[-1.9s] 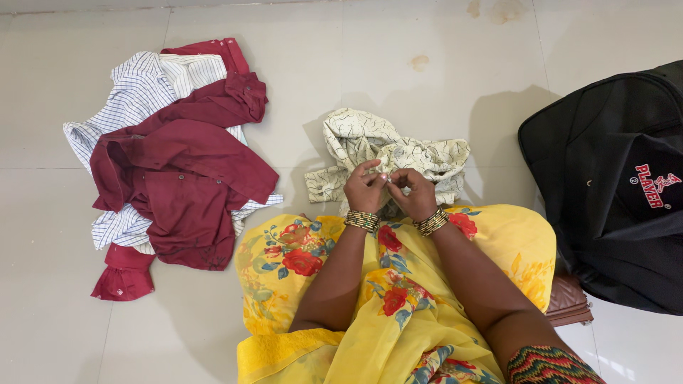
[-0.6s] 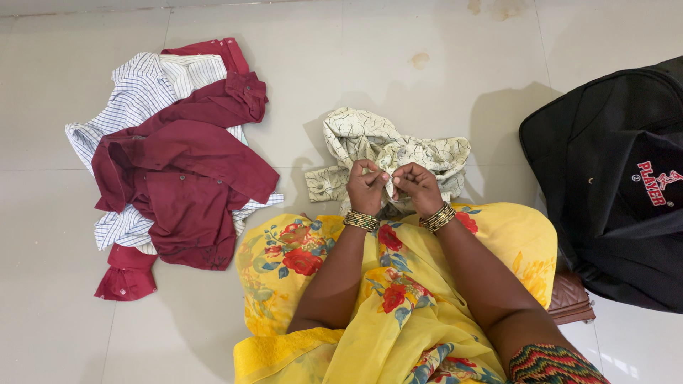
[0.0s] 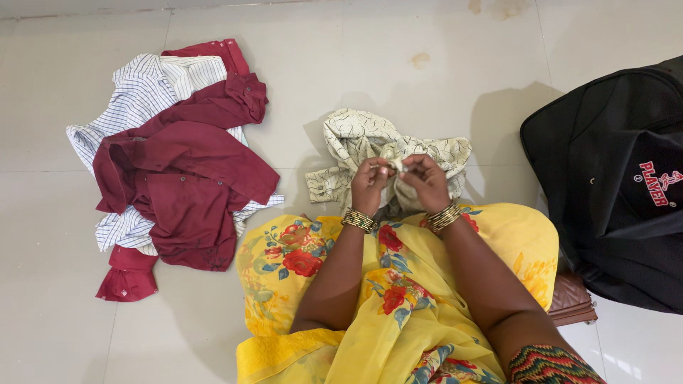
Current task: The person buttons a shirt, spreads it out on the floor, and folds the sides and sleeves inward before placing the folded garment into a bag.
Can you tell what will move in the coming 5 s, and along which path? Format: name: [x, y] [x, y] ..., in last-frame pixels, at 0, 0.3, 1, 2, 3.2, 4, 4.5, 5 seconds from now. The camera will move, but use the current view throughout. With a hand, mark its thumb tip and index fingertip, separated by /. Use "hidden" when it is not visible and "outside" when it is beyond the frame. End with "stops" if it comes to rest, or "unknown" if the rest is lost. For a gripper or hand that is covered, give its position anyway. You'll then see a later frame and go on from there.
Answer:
left hand: [387, 169]/[385, 163] [395, 179]/[391, 173] [406, 179]/[400, 184] [394, 178]/[393, 171] stops
right hand: [401, 177]/[404, 164] [434, 155]/[441, 143] [420, 158]/[425, 144] [413, 166]/[425, 153] [409, 170]/[418, 158] [403, 177]/[412, 161] [408, 175]/[416, 158] [403, 177]/[418, 153]

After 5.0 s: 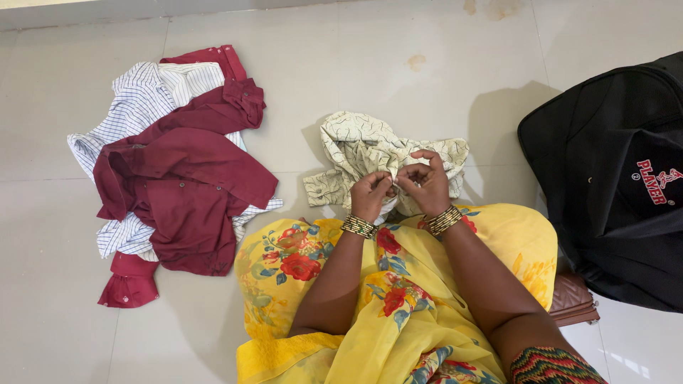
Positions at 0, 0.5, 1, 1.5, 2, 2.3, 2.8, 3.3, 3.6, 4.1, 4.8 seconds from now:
cream patterned shirt: [385, 159] [384, 158] [382, 158] [387, 160] [388, 157] [386, 160] [383, 165] [383, 167] [384, 172] [387, 183] [391, 178]
left hand: [389, 178]/[391, 176] [386, 178]/[388, 179] [387, 177]/[390, 181] [399, 188]/[396, 183] [408, 188]/[395, 174] [383, 176]/[383, 170] [378, 191]/[374, 176] [375, 187]/[369, 176] [389, 216]/[388, 195] [414, 285]/[415, 272] [401, 229]/[408, 219]
right hand: [400, 179]/[414, 156] [390, 186]/[401, 168] [398, 179]/[409, 161] [427, 154]/[445, 135] [418, 157]/[436, 137] [404, 175]/[408, 153] [403, 181]/[407, 160] [398, 189]/[400, 171] [407, 192]/[405, 185] [413, 205]/[405, 190] [425, 166]/[433, 153]

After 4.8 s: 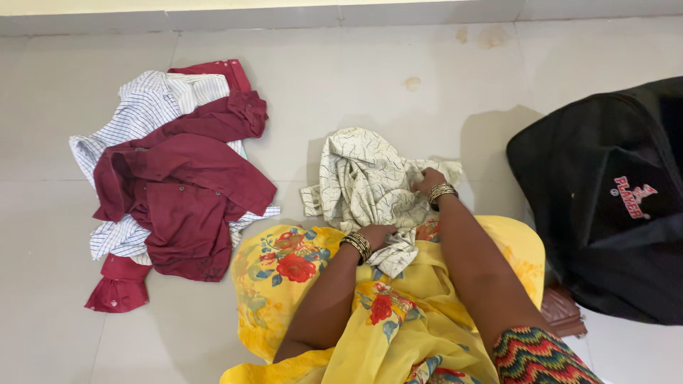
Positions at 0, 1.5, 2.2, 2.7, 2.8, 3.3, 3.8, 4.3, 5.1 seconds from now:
cream patterned shirt: [380, 192] [366, 246] [402, 224] [383, 191] [379, 198] [377, 200] [374, 206] [381, 203] [380, 203]
left hand: [390, 241]/[396, 232] [336, 227]/[333, 207] [353, 246]/[357, 215] [336, 149]/[316, 134] [360, 174]/[343, 153] [380, 236]/[381, 225] [381, 241]/[384, 235] [372, 195]/[371, 186] [373, 182]/[369, 184]
right hand: [413, 182]/[421, 170] [398, 220]/[396, 210] [497, 165]/[503, 160] [478, 116]/[484, 106] [444, 147]/[445, 135] [397, 239]/[392, 236] [385, 202]/[387, 203] [396, 181]/[396, 191] [385, 179]/[387, 182]

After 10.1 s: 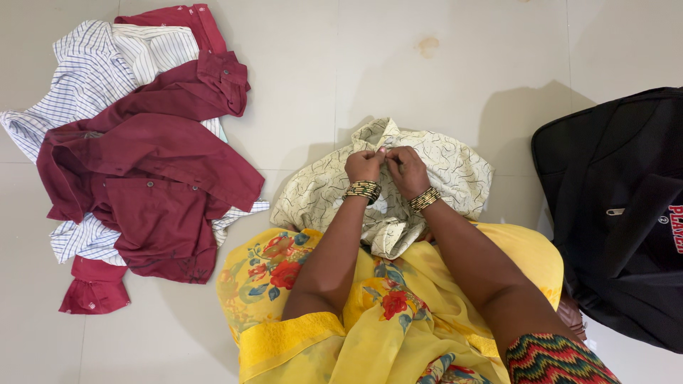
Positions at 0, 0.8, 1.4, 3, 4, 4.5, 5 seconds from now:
cream patterned shirt: [385, 185] [385, 186] [388, 180] hidden [517, 109] [596, 54] [599, 15]
left hand: [385, 149]/[381, 160] [386, 152]/[382, 165] [345, 140]/[345, 142] unknown
right hand: [389, 159]/[391, 154] [395, 155]/[395, 154] [438, 132]/[441, 127] unknown

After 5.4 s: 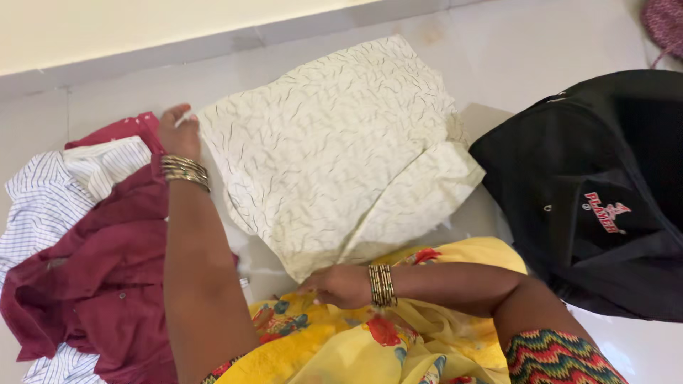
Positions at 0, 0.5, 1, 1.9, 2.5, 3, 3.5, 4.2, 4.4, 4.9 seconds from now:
cream patterned shirt: [341, 155] [324, 158] [327, 158] [325, 156] [331, 159] [331, 164] [322, 164] [329, 164] [325, 165] [335, 168]
left hand: [195, 119]/[188, 108] [290, 236]/[270, 196] [292, 241]/[268, 195] [292, 244]/[265, 200] [282, 233]/[264, 202] [276, 222]/[252, 196] [284, 270]/[280, 246] [283, 279]/[281, 264] [278, 286]/[279, 273] [285, 263]/[283, 257]
right hand: [317, 298]/[300, 287] [389, 234]/[384, 224] [402, 169]/[410, 147] [419, 120]/[419, 114] [376, 125]/[382, 100] [401, 121]/[405, 114] [446, 184]/[441, 176] [428, 188]/[420, 173] [448, 195]/[440, 184] [514, 166]/[515, 164]

